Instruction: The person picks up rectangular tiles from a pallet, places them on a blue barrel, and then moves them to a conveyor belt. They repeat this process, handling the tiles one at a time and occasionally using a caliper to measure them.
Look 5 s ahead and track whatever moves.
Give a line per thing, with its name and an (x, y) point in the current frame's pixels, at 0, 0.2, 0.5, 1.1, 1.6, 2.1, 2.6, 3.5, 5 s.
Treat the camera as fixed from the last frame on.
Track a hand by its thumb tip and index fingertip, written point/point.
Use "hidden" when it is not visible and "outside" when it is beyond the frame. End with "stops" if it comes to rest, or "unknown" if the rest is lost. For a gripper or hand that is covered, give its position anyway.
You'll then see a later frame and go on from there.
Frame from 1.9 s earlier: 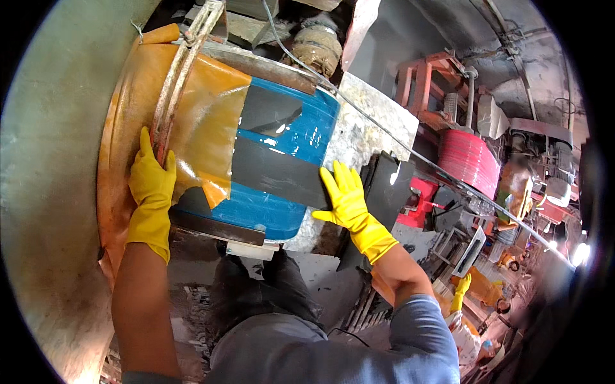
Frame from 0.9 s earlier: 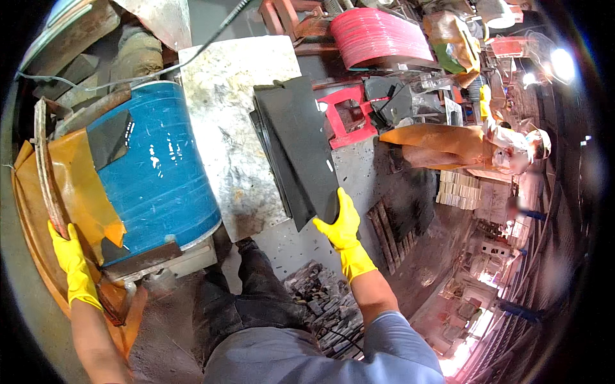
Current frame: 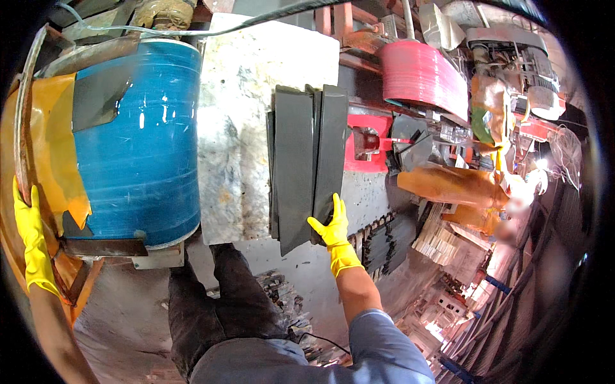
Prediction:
long dark rectangular tile: (331, 154) (329, 153) (325, 158) (284, 129) (284, 129) (284, 129) (284, 129) hidden hidden
long dark tile with angled end: (101, 96) (101, 96) (101, 96) (101, 96) (101, 101) (133, 133) (156, 163) (322, 169) (328, 152)
left hand: (28, 188)/(15, 177) (30, 186)/(16, 175) (30, 189)/(16, 179) (39, 187)/(20, 176) (45, 185)/(24, 172) (46, 188)/(25, 175) (37, 182)/(21, 171) (33, 182)/(19, 172) (44, 184)/(23, 173)
right hand: (308, 220)/(336, 193) (316, 219)/(340, 194) (333, 186)/(354, 175) (291, 147)/(315, 129) (95, 133)/(84, 82) (168, 175)/(179, 116) (209, 193)/(230, 191) (300, 215)/(328, 205) (78, 236)/(56, 211)

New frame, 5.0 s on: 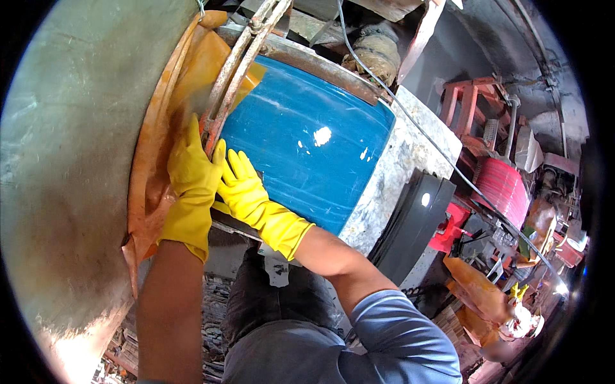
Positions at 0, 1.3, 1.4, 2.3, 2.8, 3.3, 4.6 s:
wide dark rectangular tile: hidden (408, 225) (421, 237) (410, 238) (410, 238) (410, 238) hidden
left hand: (220, 143)/(193, 114) (189, 122)/(170, 101) (185, 120)/(167, 99) (171, 113)/(156, 94) (228, 153)/(202, 130) (198, 312)/(193, 308) (142, 290)/(145, 288)
right hand: (217, 200)/(210, 169) (377, 279)/(407, 265) (386, 276)/(416, 268) (408, 245)/(426, 243) (390, 247)/(406, 240) (237, 294)/(237, 277) (37, 171)/(35, 159)

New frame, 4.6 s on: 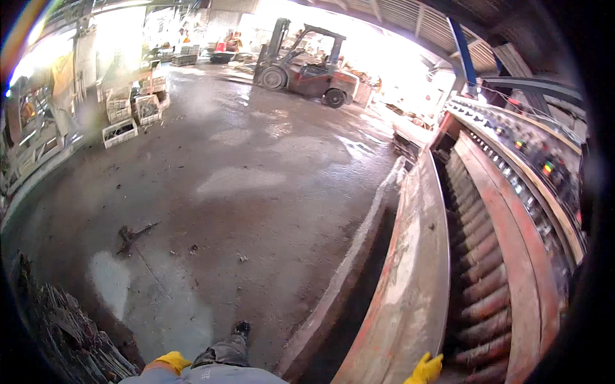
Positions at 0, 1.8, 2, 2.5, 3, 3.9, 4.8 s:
left hand: (189, 367)/(186, 360) (323, 171)/(320, 172) (334, 171)/(331, 173) (338, 165)/(334, 166) (349, 149)/(346, 149) (355, 144)/(351, 145) (375, 133)/(371, 133)
right hand: (426, 355)/(437, 357) (426, 207)/(439, 201) (424, 196)/(436, 191) (423, 173)/(431, 171) (429, 180)/(432, 182) (390, 148)/(391, 153) (402, 153)/(402, 158)

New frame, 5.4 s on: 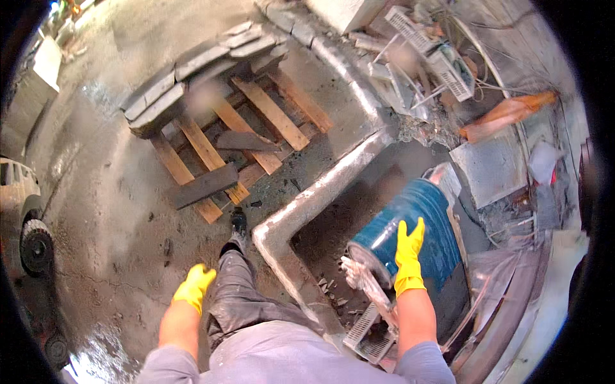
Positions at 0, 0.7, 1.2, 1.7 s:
broken grey tile piece: (247, 142) (242, 150) (241, 145) (250, 157)
left hand: (215, 274)/(204, 269) (252, 146)/(238, 158) (252, 150)/(228, 151) (230, 195)/(232, 168)
right hand: (400, 220)/(419, 214) (410, 231)/(432, 223) (408, 231)/(430, 222) (394, 222)/(422, 219)

